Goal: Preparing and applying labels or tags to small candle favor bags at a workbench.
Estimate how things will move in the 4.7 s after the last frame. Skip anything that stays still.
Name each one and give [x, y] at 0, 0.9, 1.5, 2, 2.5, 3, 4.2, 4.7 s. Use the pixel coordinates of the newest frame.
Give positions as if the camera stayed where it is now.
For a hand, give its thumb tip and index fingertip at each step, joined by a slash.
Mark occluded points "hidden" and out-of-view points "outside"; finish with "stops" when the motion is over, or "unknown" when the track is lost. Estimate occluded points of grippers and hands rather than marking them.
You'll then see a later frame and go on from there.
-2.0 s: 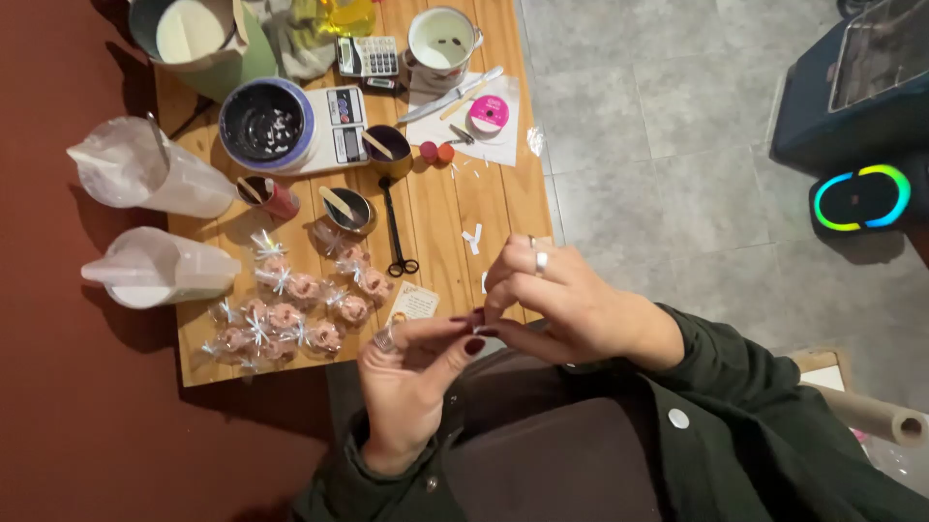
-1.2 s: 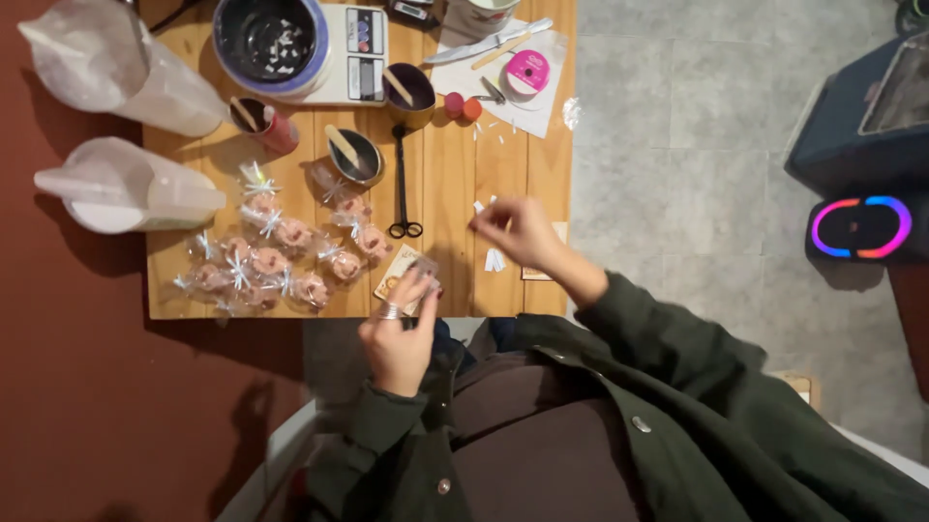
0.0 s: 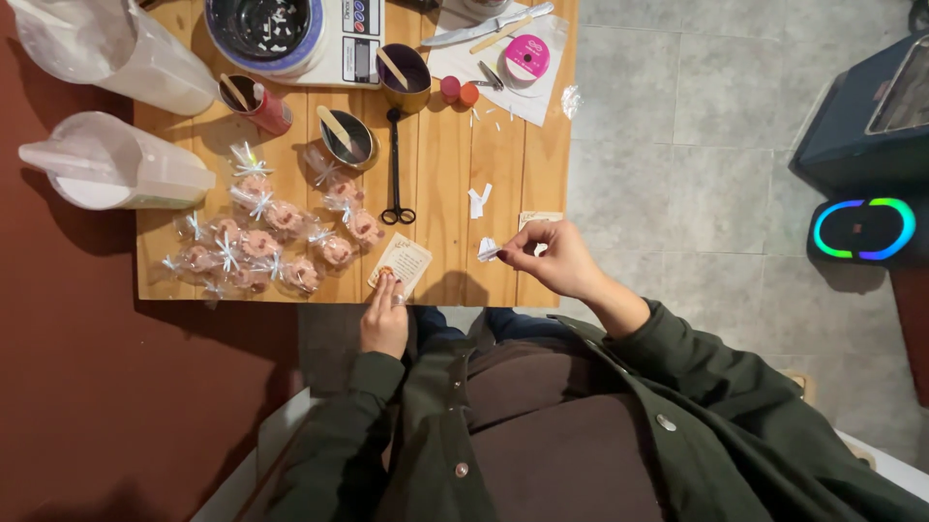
printed favor card with white back: [402, 264] [458, 219] [456, 221] [451, 218] [463, 221] [464, 226] [561, 244] [561, 244]
small white label strip: [491, 254] [469, 267] [472, 264] [471, 258] [471, 264] [479, 263] hidden hidden
left hand: [395, 298]/[399, 283] [434, 270]/[445, 245] [451, 278]/[445, 243] [451, 270]/[437, 253] [454, 273]/[447, 255] [461, 270]/[443, 254] [395, 308]/[396, 306] [395, 303]/[396, 303]
right hand: [504, 253]/[508, 258] [494, 271]/[492, 268] [496, 267]/[493, 267] [500, 265]/[520, 244] [490, 253]/[497, 207] [510, 253]/[494, 217] [515, 243]/[514, 235] [484, 252]/[492, 241]

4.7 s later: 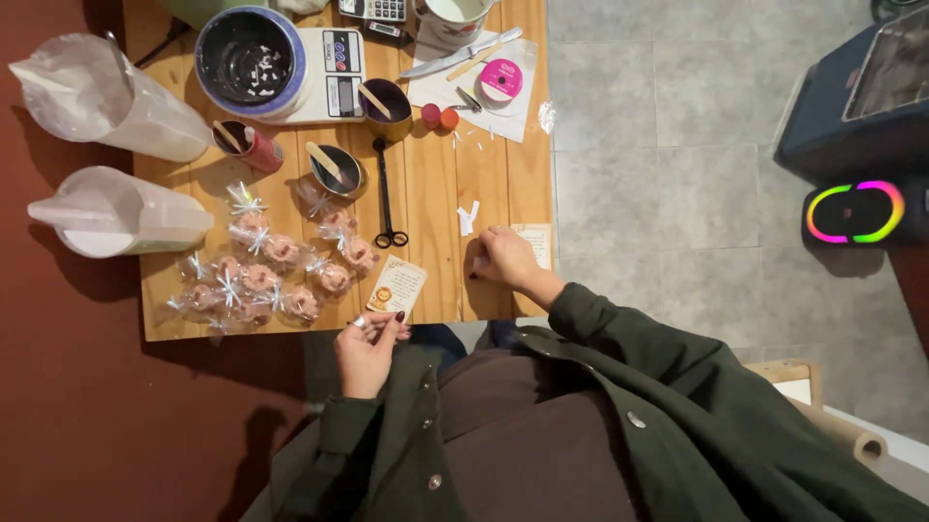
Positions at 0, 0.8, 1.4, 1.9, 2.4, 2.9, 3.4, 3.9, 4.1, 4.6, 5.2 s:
small white label strip: hidden [477, 281] [485, 269] [499, 255] [498, 249] [468, 246] [492, 260] [512, 280] [439, 272] [438, 292] [419, 361]
left hand: [395, 318]/[396, 318] [460, 290]/[455, 269] [462, 279]/[462, 275] [473, 260]/[472, 257] [501, 268]/[493, 243] [460, 250]/[455, 241] [487, 274]/[485, 254] [497, 286]/[494, 268] [443, 285]/[441, 264] [425, 298]/[438, 284] [410, 356]/[412, 352]
right hand: [478, 262]/[485, 251] [477, 271]/[484, 268] [491, 274]/[483, 251] [505, 264]/[501, 226] [515, 260]/[519, 197] [496, 274]/[499, 232] [519, 262]/[515, 236] [538, 268]/[530, 235] [502, 240]/[498, 220] [473, 238]/[473, 229] [453, 373]/[445, 358]

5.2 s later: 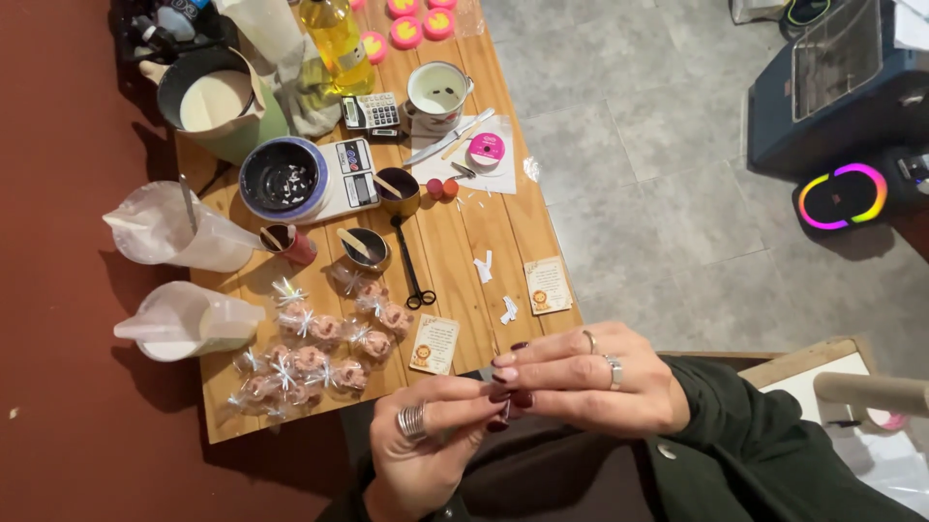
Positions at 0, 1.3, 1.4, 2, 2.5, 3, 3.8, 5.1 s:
small white label strip: [507, 407] [514, 444] [515, 444] [515, 445] [513, 444] stops
left hand: [493, 410]/[497, 403] [506, 446]/[504, 436] [506, 446]/[504, 436] [508, 447]/[506, 437] [506, 445]/[504, 435] [501, 445]/[499, 437] stops
right hand: [542, 409]/[534, 394] [542, 444]/[531, 430] [543, 445]/[532, 430] [543, 445]/[532, 430] [542, 444]/[531, 430] [539, 445]/[528, 430] [531, 442]/[523, 431] [533, 442]/[521, 424]

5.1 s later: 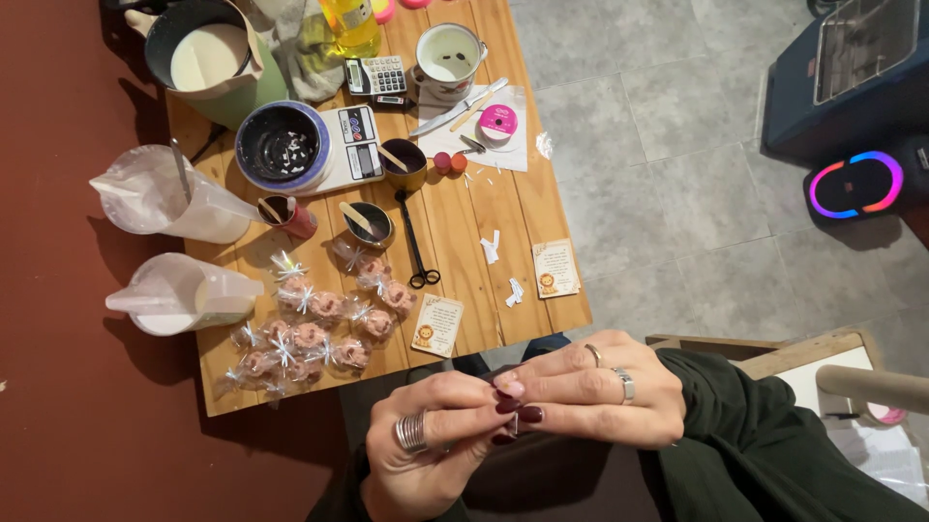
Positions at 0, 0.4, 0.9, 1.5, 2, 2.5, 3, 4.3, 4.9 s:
small white label strip: [514, 423] [514, 425] [512, 411] [417, 344] [446, 323] [457, 328] [485, 335] [492, 317] [510, 303]
left hand: [506, 424]/[502, 414] [506, 426]/[504, 415] [499, 412]/[500, 402] [403, 347]/[394, 329] [445, 329]/[432, 317] [455, 330]/[440, 308] [477, 343]/[467, 316] [453, 345]/[451, 332] [438, 365]/[429, 348]
right hand: [542, 421]/[531, 403] [540, 421]/[533, 406] [529, 404]/[534, 395] [502, 275]/[506, 270] [477, 304]/[475, 304] [480, 306]/[474, 298] [494, 313]/[490, 308] [505, 310]/[508, 313] [527, 298]/[528, 301]

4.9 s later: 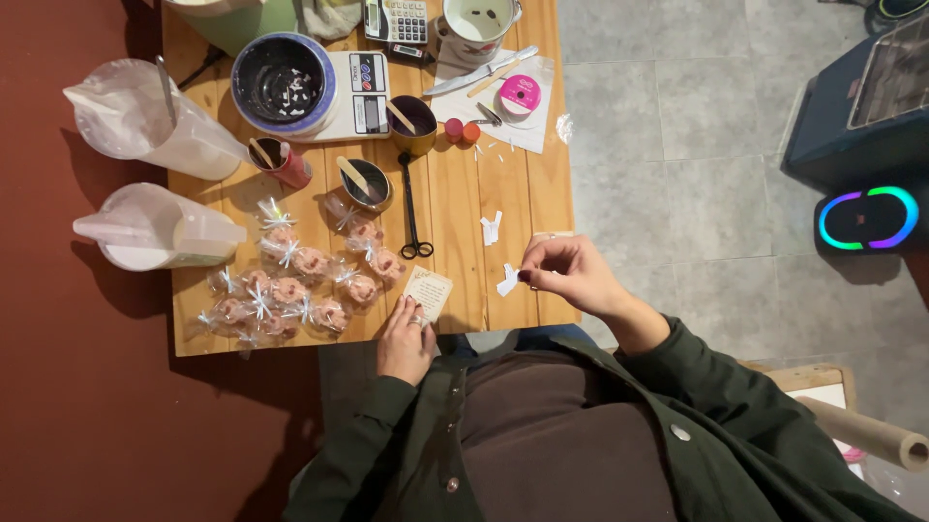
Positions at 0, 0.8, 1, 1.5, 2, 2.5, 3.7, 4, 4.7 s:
printed favor card with white back: [425, 296] [379, 276] [411, 263] [434, 237] [435, 238] [434, 239] [468, 239] [462, 243] [523, 278]
small white label strip: [511, 278] [514, 281] [511, 274] [490, 252] [483, 257] [475, 261] [492, 275] [483, 282] [513, 321]
left hand: [426, 325]/[419, 307] [401, 293]/[387, 273] [416, 275]/[418, 258] [444, 274]/[452, 243] [447, 275]/[458, 255] [447, 277]/[456, 255] [456, 275]/[483, 247] [452, 275]/[479, 241] [489, 291]/[530, 289]
right hand: [529, 276]/[530, 279] [534, 278]/[530, 279] [534, 275]/[529, 278] [500, 265]/[507, 263] [488, 271]/[500, 270] [486, 268]/[494, 271] [485, 286]/[488, 247] [502, 265]/[502, 223] [523, 266]/[483, 261]

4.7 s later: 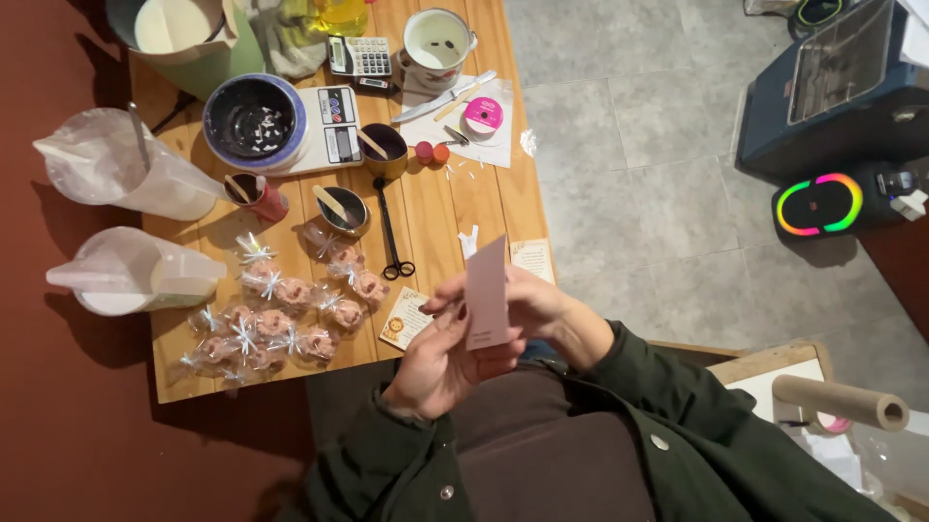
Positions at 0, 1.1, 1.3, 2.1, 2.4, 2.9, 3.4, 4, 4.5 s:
printed favor card with white back: [486, 293] [527, 257] stops
small white label strip: hidden [478, 297] [478, 297] [482, 301] [483, 300] [484, 294] [493, 300] [491, 333] [488, 332]
left hand: [456, 310]/[495, 304] [359, 369]/[361, 372] [375, 364]/[376, 373] [410, 363]/[403, 345] [412, 360]/[404, 345] [482, 324]/[472, 296] [472, 304]/[483, 287] [479, 337]/[475, 324] [474, 337]/[472, 321]
right hand: [485, 282]/[447, 282] [543, 241]/[565, 253] [492, 288]/[504, 285] [488, 299]/[489, 284] [493, 296]/[495, 288] [490, 305]/[492, 302] [498, 301]/[513, 290] [512, 327]/[521, 317] [511, 330]/[517, 320]

